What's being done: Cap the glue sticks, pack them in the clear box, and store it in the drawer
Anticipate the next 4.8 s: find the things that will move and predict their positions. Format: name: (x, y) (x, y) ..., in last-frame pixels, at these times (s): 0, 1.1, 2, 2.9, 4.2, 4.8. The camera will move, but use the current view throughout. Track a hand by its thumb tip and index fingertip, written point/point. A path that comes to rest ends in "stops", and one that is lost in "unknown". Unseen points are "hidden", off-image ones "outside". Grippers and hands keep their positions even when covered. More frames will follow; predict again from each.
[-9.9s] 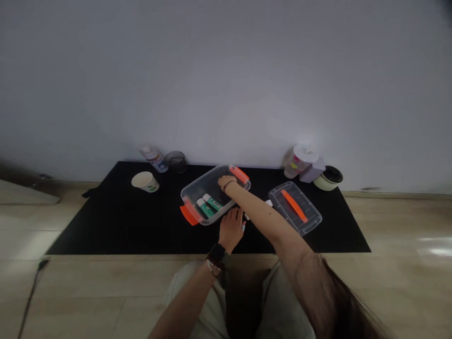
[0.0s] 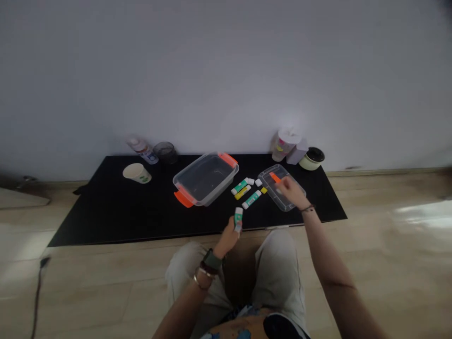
green glue stick: (251, 199) (251, 199) (251, 199) (251, 199) (251, 192) (237, 214)
green glue stick: (238, 219) (228, 195) stops
left hand: (241, 221)/(240, 224) (231, 204)/(228, 194) unknown

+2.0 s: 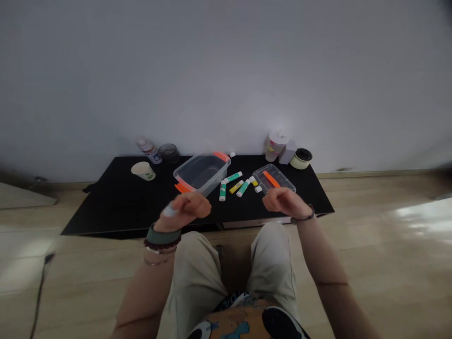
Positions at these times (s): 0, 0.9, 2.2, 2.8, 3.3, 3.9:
green glue stick: (243, 188) (243, 188) (244, 188) (231, 206) (230, 205) (232, 210)
white glue stick cap: (258, 189) (258, 189) (258, 189) (251, 188) (249, 191) (241, 199)
right hand: (285, 191)/(277, 209) (270, 178)/(265, 197) (242, 189)/(249, 182) (250, 193)/(247, 188) (247, 195)/(247, 190) (239, 204)/(239, 197)

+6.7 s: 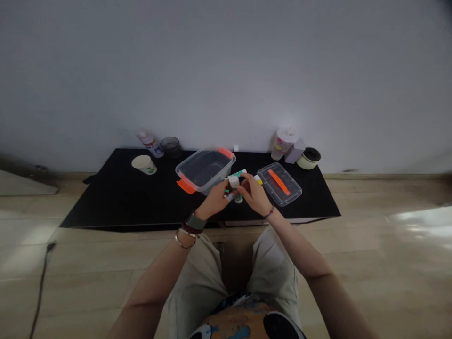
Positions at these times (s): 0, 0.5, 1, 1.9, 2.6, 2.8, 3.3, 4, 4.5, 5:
green glue stick: (236, 190) (203, 170) (202, 187) (199, 181) stops
green glue stick: (227, 191) (227, 191) (227, 191) (226, 184) (227, 196) (227, 196) (235, 196) (239, 198) (240, 198) (244, 195)
white glue stick cap: (233, 180) (200, 161) (198, 166) (195, 178) stops
white glue stick cap: (257, 177) (257, 177) (257, 177) (257, 177) (255, 176) (255, 174) (244, 175) (245, 185) (246, 189) (251, 187)
left hand: (235, 192)/(237, 182) (203, 167)/(200, 156) (206, 182)/(201, 176) (230, 190)/(224, 185) (228, 195)/(227, 196) (229, 195)/(228, 196) (235, 194)/(236, 194) (238, 191)/(245, 197) (245, 194)/(245, 199) (249, 194)/(249, 199)
right hand: (237, 188)/(237, 177) (245, 210)/(242, 201) (251, 214)/(248, 207) (253, 203)/(252, 204) (253, 177)/(256, 173) (253, 178)/(253, 174) (244, 170)/(243, 177) (247, 183)/(243, 181) (243, 182)/(248, 190) (248, 179)/(250, 191)

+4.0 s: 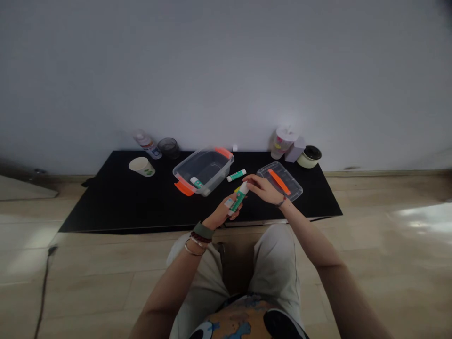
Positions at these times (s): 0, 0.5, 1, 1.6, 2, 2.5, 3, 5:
green glue stick: (238, 201) (239, 201) (243, 198) (244, 204) (244, 199) (242, 198) (243, 198) (202, 181)
white glue stick cap: (244, 187) (245, 191) (250, 190) (252, 195) hidden hidden hidden hidden
left hand: (237, 193)/(245, 199) (244, 196)/(245, 201) (249, 196)/(248, 201) (248, 195)/(249, 205) (251, 197)/(247, 199) (248, 196)/(243, 198) (248, 197)/(245, 199) (213, 171)/(206, 171)
right hand: (246, 185)/(242, 182) (242, 184)/(247, 192) (247, 181)/(250, 193) (246, 184)/(251, 194) (247, 182)/(251, 191) (244, 182)/(247, 189) (245, 182)/(249, 190) (251, 192)/(249, 192)

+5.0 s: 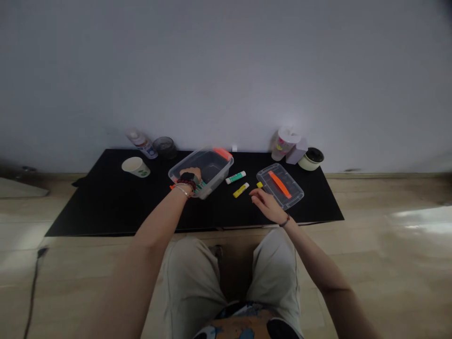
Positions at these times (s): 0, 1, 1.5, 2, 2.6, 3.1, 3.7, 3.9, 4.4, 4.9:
green glue stick: (236, 177) (237, 177) (233, 186) (231, 189) (236, 187) (240, 190) (237, 192) (237, 196) stops
white glue stick cap: (234, 149) (234, 149) (233, 148) (234, 147) (248, 179) (251, 180) (245, 184) hidden hidden hidden
left hand: (212, 172)/(204, 173) (234, 192)/(236, 180) (231, 191)/(231, 185) (230, 194)/(229, 188) (236, 191)/(236, 188) (239, 193)/(239, 188) (239, 192)/(241, 195) (243, 197)/(243, 197) (243, 197)/(243, 195) (243, 200)/(240, 194)
right hand: (252, 198)/(249, 196) (243, 182)/(242, 177) (237, 154)/(234, 149) (231, 155)/(231, 149) (250, 182)/(247, 184) (250, 184)/(250, 178) (244, 187)/(244, 183) (245, 185)/(245, 191) stops

